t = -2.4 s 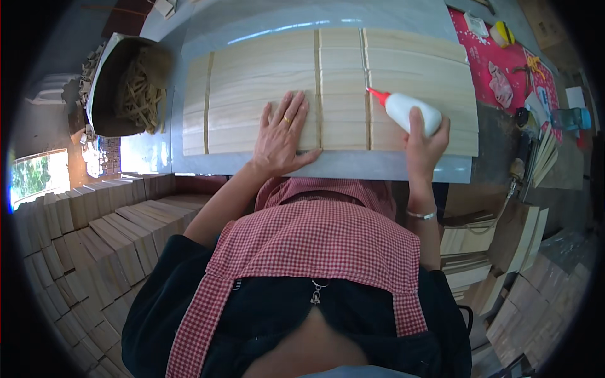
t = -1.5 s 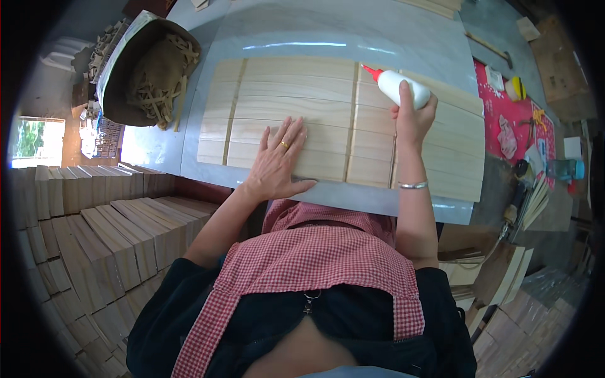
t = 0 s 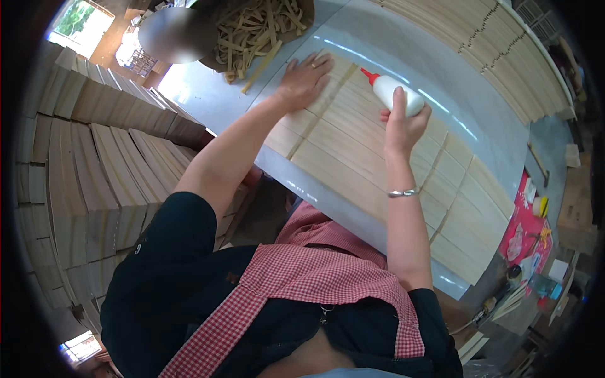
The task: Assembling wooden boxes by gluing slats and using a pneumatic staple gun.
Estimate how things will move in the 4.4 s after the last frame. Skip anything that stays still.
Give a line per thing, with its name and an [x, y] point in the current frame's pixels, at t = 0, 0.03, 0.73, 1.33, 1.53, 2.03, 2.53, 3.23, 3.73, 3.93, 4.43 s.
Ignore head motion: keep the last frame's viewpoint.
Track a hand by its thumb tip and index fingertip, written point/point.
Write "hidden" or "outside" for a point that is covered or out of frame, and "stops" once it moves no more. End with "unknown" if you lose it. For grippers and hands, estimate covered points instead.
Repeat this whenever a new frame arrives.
white glue bottle with red nozzle: [395, 94] [392, 90] [352, 136] [336, 182] [451, 201] [528, 213] stops
grooved foldable wooden slat: [354, 188] [354, 188] [354, 188] [354, 188] [354, 188] [354, 188] [362, 189] [391, 165] [432, 131] [433, 123] [409, 162]
set of grooved wooden slats: [378, 146] [378, 146] [378, 146] [378, 146] [378, 146] [378, 146] [415, 150] [435, 106] stops
left hand: [326, 73]/[330, 58] [326, 75]/[329, 60] [311, 95]/[316, 78] [297, 93]/[303, 81] [290, 96]/[296, 80] [332, 182]/[347, 145] [332, 177]/[339, 142] [310, 166]/[321, 119] [335, 151]/[325, 148] [347, 141]/[345, 130] [376, 152]/[367, 143]
right hand: [402, 91]/[409, 99] [398, 87]/[406, 96] [352, 132]/[371, 134] [353, 181]/[359, 174] [461, 211]/[462, 200] [525, 211]/[529, 218] [448, 253]/[466, 234] [467, 232]/[476, 223] [481, 214]/[487, 202] [468, 212]/[467, 203] [400, 221]/[411, 219]

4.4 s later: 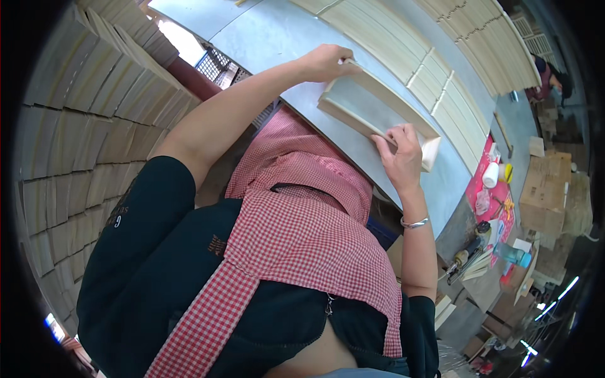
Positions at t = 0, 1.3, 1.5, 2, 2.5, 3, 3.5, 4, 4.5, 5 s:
grooved foldable wooden slat: [376, 115] [392, 119] [379, 130] [377, 128] [375, 120] [378, 125] [376, 120] [369, 122] [374, 116] [368, 116]
tan rubber band: hidden outside outside outside [352, 51] [348, 73] [365, 121] [368, 136] [361, 130] [362, 129]
left hand: [356, 70]/[347, 66] [333, 118]/[352, 80] [336, 122]/[356, 80] [336, 122]/[355, 76] [322, 117]/[343, 61] [324, 117]/[345, 71] [319, 111]/[339, 65] [312, 111]/[334, 63] [326, 93]/[326, 83] [320, 91]/[319, 89]
right hand: [377, 137]/[388, 135] [329, 94]/[320, 72] [273, 15]/[265, 4] outside [366, 56]/[364, 53] [349, 85]/[352, 83] [375, 160]/[376, 156] [421, 170]/[427, 151] [409, 136]/[420, 120] [405, 136]/[417, 120]

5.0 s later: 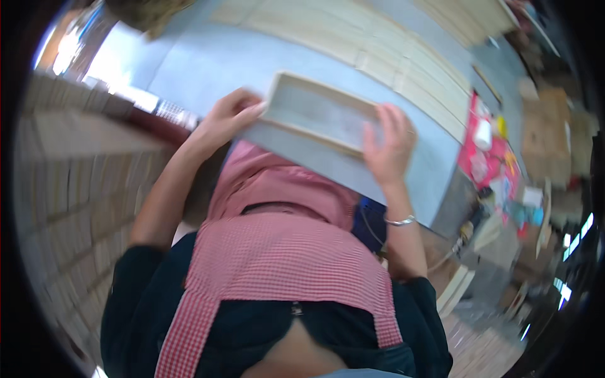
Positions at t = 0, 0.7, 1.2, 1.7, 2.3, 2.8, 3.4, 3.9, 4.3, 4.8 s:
white glue bottle with red nozzle: [483, 133] [483, 131] [459, 116] [439, 133] [439, 128] [428, 130] [329, 121] [333, 106] [344, 86] [388, 109]
grooved foldable wooden slat: [326, 113] [319, 126] [332, 116] stops
crumpled pink rag: [478, 166] [478, 166] [478, 166] [486, 152] [481, 149] [481, 164] stops
left hand: [261, 109]/[261, 106] [251, 124]/[251, 101] [461, 134]/[452, 117] [433, 151]/[425, 124] [445, 142]/[440, 121] [392, 171]/[398, 139] [328, 170]/[344, 156] [328, 172]/[343, 156] [329, 171]/[339, 157] [328, 171]/[335, 156]
right hand: [369, 127]/[379, 106] [478, 133]/[488, 142] [463, 141]/[465, 130] [484, 148]/[486, 146] [475, 146]/[483, 144] [443, 150]/[443, 120] [339, 121]/[357, 101] [341, 102]/[361, 88] [349, 82]/[373, 74] [395, 104]/[413, 103]

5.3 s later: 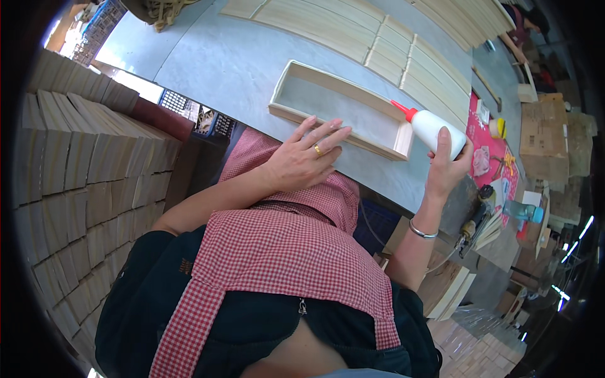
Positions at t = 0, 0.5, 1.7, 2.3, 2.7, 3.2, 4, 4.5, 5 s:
white glue bottle with red nozzle: [436, 132] [451, 151] [339, 122] [409, 164] [439, 190] [454, 187] [482, 136] stops
left hand: [332, 167]/[338, 150] [329, 167]/[336, 151] [330, 172]/[335, 155] [331, 169]/[334, 152] [327, 169]/[332, 151] [325, 167]/[330, 146] [312, 168]/[317, 150] [309, 157]/[316, 141] [316, 164]/[322, 146]
right hand: [444, 129]/[454, 133] [461, 150]/[467, 154] [349, 119]/[367, 108] [420, 162]/[432, 158] [449, 189]/[457, 187] [458, 192]/[465, 194] [480, 157]/[483, 159] [421, 290]/[413, 299] [395, 272]/[386, 285]

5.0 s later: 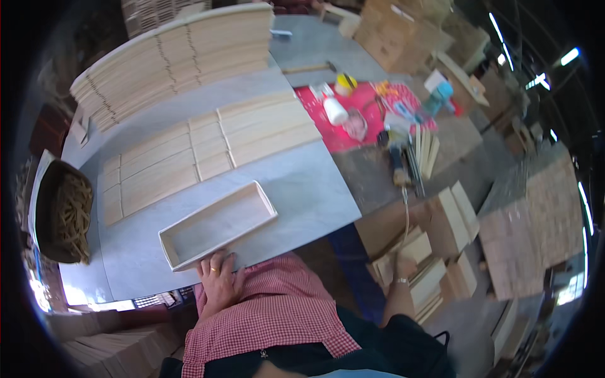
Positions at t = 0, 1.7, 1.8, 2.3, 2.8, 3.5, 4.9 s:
grooved foldable wooden slat: [218, 226] [218, 226] [218, 226] [218, 226] [218, 226] [225, 247] hidden
thin rectangular wooden panel: [402, 255] [198, 237] [199, 236] [200, 235] [211, 226] [216, 224] [212, 225]
left hand: [241, 270]/[231, 256] [181, 270]/[175, 265] [180, 269]/[176, 266] [177, 271]/[173, 268] [175, 273]/[172, 271] [171, 280]/[167, 278] [259, 223]/[241, 210]
right hand: [397, 251]/[404, 264] [268, 216]/[231, 189] [267, 215]/[231, 188] [268, 213]/[233, 191] [276, 202]/[266, 185] [284, 214]/[283, 213] [393, 169]/[407, 159]

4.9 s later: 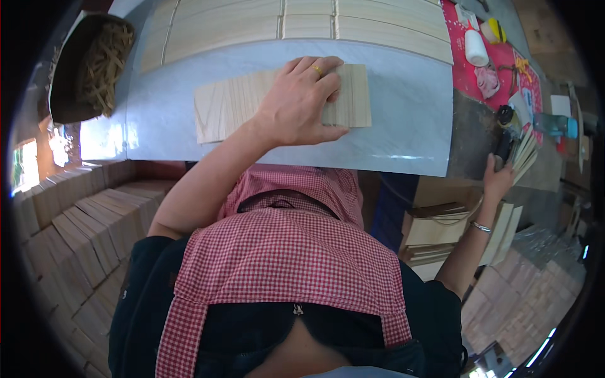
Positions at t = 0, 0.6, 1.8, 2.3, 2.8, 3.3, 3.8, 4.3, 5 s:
grooved foldable wooden slat: hidden [282, 130] [281, 132] [280, 133] hidden hidden hidden [284, 135] [312, 129]
thin rectangular wooden panel: [279, 101] [275, 98] [282, 98] [283, 98] [283, 100] [285, 101] [284, 101] [276, 101] [304, 94]
yellow pneumatic staple gun: [506, 140] [514, 148] [419, 152] [416, 156] [404, 125] [408, 105] [390, 73] [409, 95] [381, 151]
left hand: [340, 121]/[326, 97] [350, 115]/[340, 78] [355, 118]/[350, 81] [355, 117]/[349, 81] [355, 118]/[348, 83] [355, 120]/[348, 85] [355, 121]/[349, 85] [248, 127]/[242, 91] [271, 120]/[269, 92]
right hand: [492, 154]/[508, 156] [510, 147]/[512, 151] [423, 173]/[436, 166] [418, 179]/[432, 171] [416, 146]/[426, 152] [419, 130]/[431, 135] [410, 103]/[424, 112] [422, 122]/[436, 127] [394, 171]/[407, 164]

